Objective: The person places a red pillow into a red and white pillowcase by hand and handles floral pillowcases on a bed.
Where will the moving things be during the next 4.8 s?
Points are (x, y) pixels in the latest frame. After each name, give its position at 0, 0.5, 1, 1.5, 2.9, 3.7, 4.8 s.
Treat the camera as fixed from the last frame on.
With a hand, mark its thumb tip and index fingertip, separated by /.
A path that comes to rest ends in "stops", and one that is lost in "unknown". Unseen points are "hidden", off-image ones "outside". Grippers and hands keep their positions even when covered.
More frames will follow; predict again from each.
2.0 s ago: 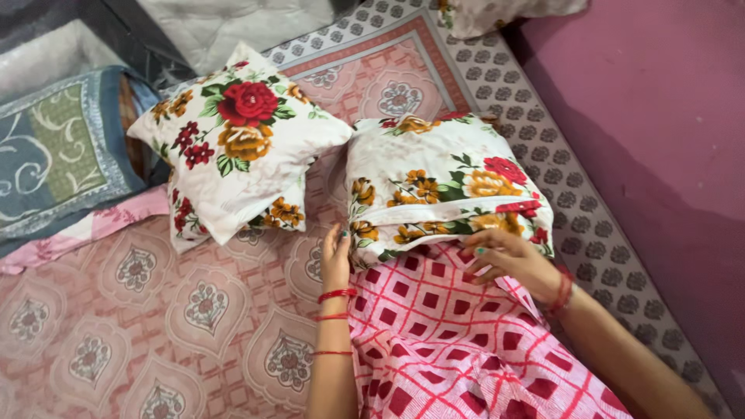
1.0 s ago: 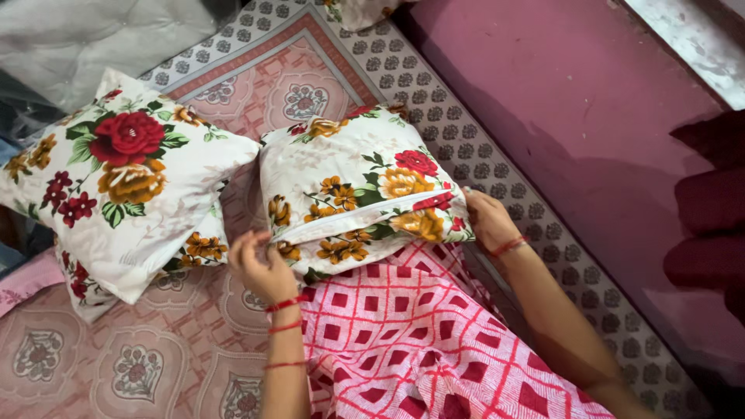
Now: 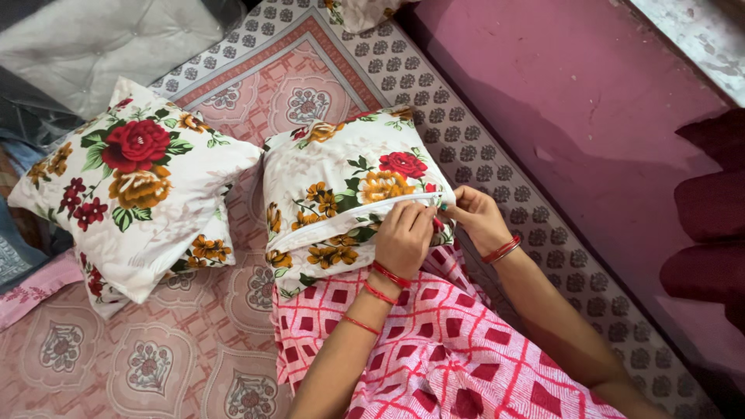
white floral zippered pillowcase: (355, 196) (353, 195) (356, 196) (361, 197) (347, 202) (343, 207) (349, 201)
red pillow with cream and maroon patch: hidden hidden hidden hidden hidden (355, 245) (343, 197)
left hand: (429, 220)/(431, 207) (430, 212)/(421, 206) (432, 212)/(426, 209) (431, 197)/(431, 193) (288, 269)/(269, 256) (316, 313)/(308, 301) (288, 248)/(264, 213)
right hand: (444, 208)/(448, 204) (442, 212)/(441, 206) (443, 210)/(443, 208) (451, 208)/(450, 203) (414, 211)/(413, 199) (335, 268)/(305, 252) (305, 220)/(273, 212)

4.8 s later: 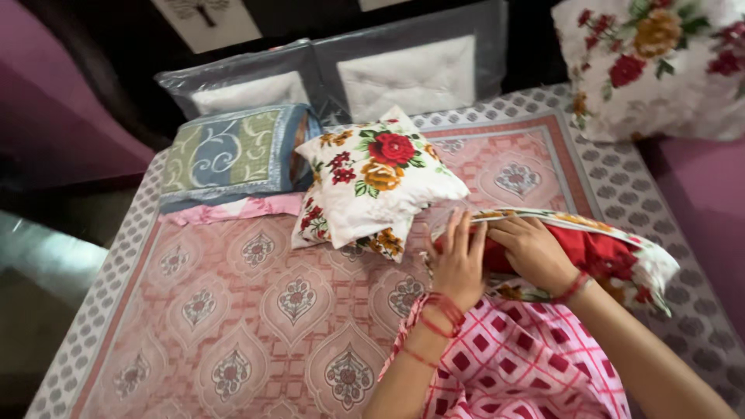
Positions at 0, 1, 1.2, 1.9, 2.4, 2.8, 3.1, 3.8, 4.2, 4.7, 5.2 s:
white floral zippered pillowcase: (556, 256) (505, 227) (495, 223) (498, 261) (485, 277) (490, 259) (497, 261) (499, 244) (477, 249) (408, 248) (359, 206)
red pillow with cream and maroon patch: (553, 250) (444, 239) (433, 236) (456, 243) (520, 240) (534, 238) (568, 235) (584, 253) (567, 249) (613, 226) (592, 253)
left hand: (480, 262)/(484, 226) (479, 235)/(465, 200) (450, 226)/(445, 201) (488, 233)/(483, 202) (410, 226)/(402, 213) (435, 244)/(429, 223) (459, 218)/(458, 208) (483, 230)/(466, 223) (449, 220)/(451, 220) (351, 238)/(344, 225) (314, 178)/(322, 169)
right hand: (504, 250)/(484, 229) (523, 228)/(516, 197) (515, 210)/(508, 169) (516, 241)/(534, 172) (534, 276)/(533, 211) (481, 258)/(468, 233) (518, 255)/(505, 232) (570, 285)/(588, 238) (594, 260)/(596, 261) (583, 244)/(588, 236) (590, 281)/(599, 264)

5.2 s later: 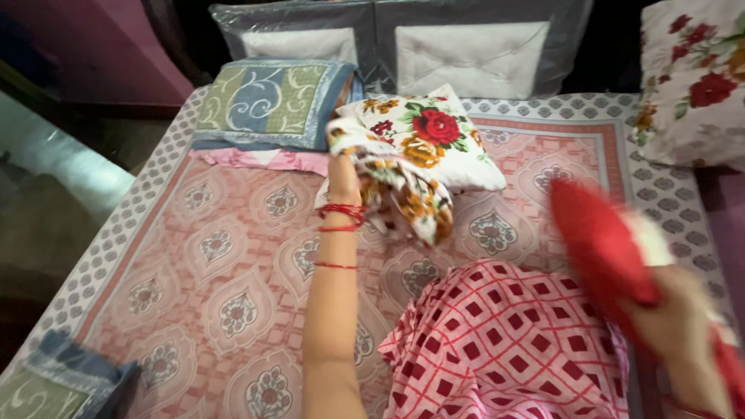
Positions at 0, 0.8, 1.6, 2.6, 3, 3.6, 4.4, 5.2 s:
white floral zippered pillowcase: (390, 180) (401, 137) (381, 105) (390, 117) (380, 153) stops
red pillow with cream and maroon patch: (629, 274) (601, 304) (597, 303) (607, 303) (679, 217) (540, 218) (532, 206) (531, 252)
white floral cushion: (428, 140) (454, 156) (437, 127) (415, 150) (428, 184) stops
left hand: (351, 143)/(361, 136) (379, 181)/(353, 186) (369, 144)/(368, 141) (368, 175)/(349, 165) (345, 239)/(347, 238) (477, 261)/(474, 245) (517, 199)/(518, 179) (511, 282)/(510, 247)
right hand: (619, 302)/(633, 287) (553, 336)/(556, 317) (557, 340)/(556, 318) (573, 347)/(564, 323) (666, 251)/(677, 237) (561, 270)/(570, 235) (554, 206)/(549, 188) (538, 295)/(538, 265)

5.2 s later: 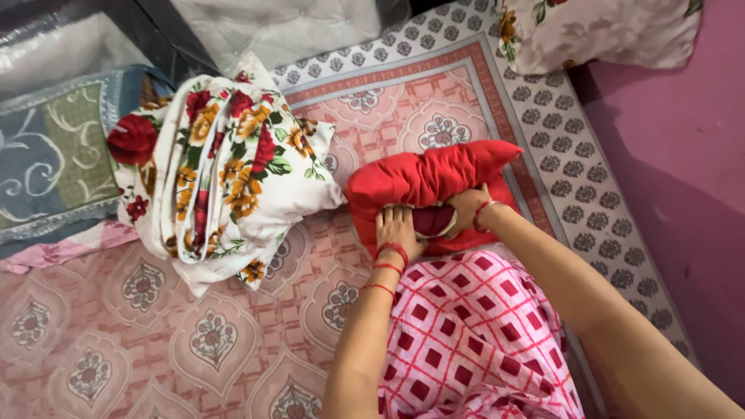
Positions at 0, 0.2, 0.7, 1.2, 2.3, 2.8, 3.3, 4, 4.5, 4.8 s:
red pillow with cream and maroon patch: (431, 200) (429, 194) (408, 172) (429, 194) (454, 241) (461, 222) (458, 169) (456, 213) (475, 220) (467, 234)
left hand: (423, 241)/(408, 205) (429, 243)/(410, 203) (362, 211)/(354, 187) (407, 199)/(404, 189) (441, 218)/(421, 182) (437, 207)/(427, 183) (427, 233)/(425, 204) (436, 227)/(424, 217) (410, 218)/(400, 203) (433, 226)/(428, 184)
right hand: (452, 241)/(443, 207) (450, 224)/(444, 195) (471, 201)/(458, 172) (452, 193)/(452, 175) (491, 242)/(471, 192) (470, 212)/(468, 192) (484, 229)/(483, 191) (478, 225)/(481, 200) (498, 237)/(491, 210) (510, 229)/(492, 187)

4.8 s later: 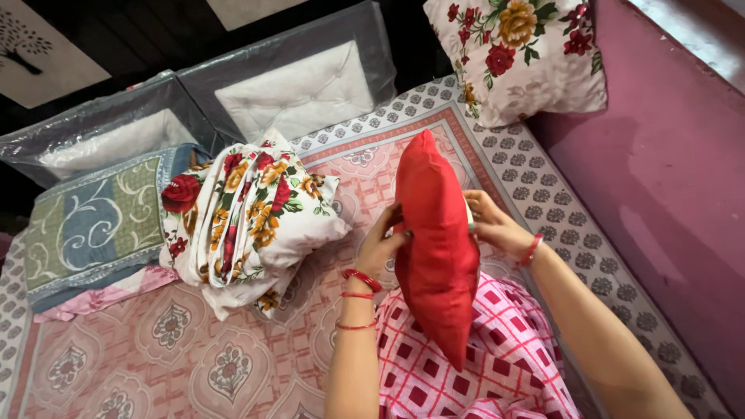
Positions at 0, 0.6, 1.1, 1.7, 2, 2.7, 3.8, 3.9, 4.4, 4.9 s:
red pillow with cream and maroon patch: (436, 239) (430, 239) (417, 149) (426, 210) (443, 215) (424, 241) (429, 252) (430, 253) (425, 253) (412, 161)
left hand: (408, 233)/(402, 201) (389, 238)/(381, 222) (397, 216)/(389, 190) (411, 247)/(402, 234) (385, 235)/(386, 222) (403, 226)/(396, 223) (399, 224)/(392, 224) (402, 229)/(397, 227) (379, 227)/(385, 215) (361, 169)/(364, 162)
right hand: (468, 229)/(454, 201) (459, 234)/(451, 200) (452, 215)/(451, 176) (450, 238)/(451, 221) (460, 244)/(460, 230) (456, 219)/(454, 208) (450, 210)/(455, 202) (452, 209)/(461, 178) (465, 209)/(458, 202) (445, 163)/(436, 158)

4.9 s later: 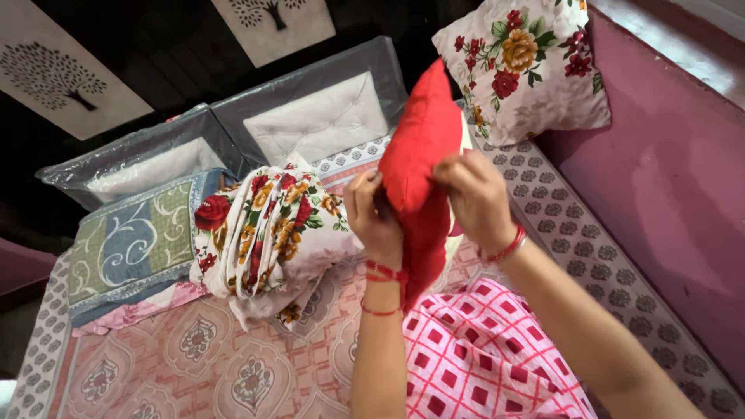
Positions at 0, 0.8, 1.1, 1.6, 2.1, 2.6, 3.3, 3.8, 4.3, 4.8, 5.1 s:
red pillow with cream and maroon patch: (423, 180) (454, 224) (446, 228) (436, 257) (421, 270) (424, 280) (421, 270) (427, 283) (397, 282) (399, 252) (428, 231)
left hand: (376, 188)/(379, 182) (438, 228)/(433, 215) (423, 228)/(416, 225) (405, 261)/(397, 257) (408, 255)/(398, 242) (389, 252)/(388, 238) (397, 263)/(396, 249) (339, 286)/(354, 262) (299, 299)/(302, 284) (281, 271)/(287, 255) (330, 250)/(318, 241)
right hand: (453, 182)/(444, 177) (454, 242)/(460, 226) (454, 246)/(460, 236) (465, 243)/(479, 223) (437, 260)/(435, 235) (448, 285)/(448, 258) (428, 268)/(434, 252) (423, 300)/(438, 291) (495, 228)/(502, 205) (507, 155)/(496, 157) (492, 160)/(492, 161)

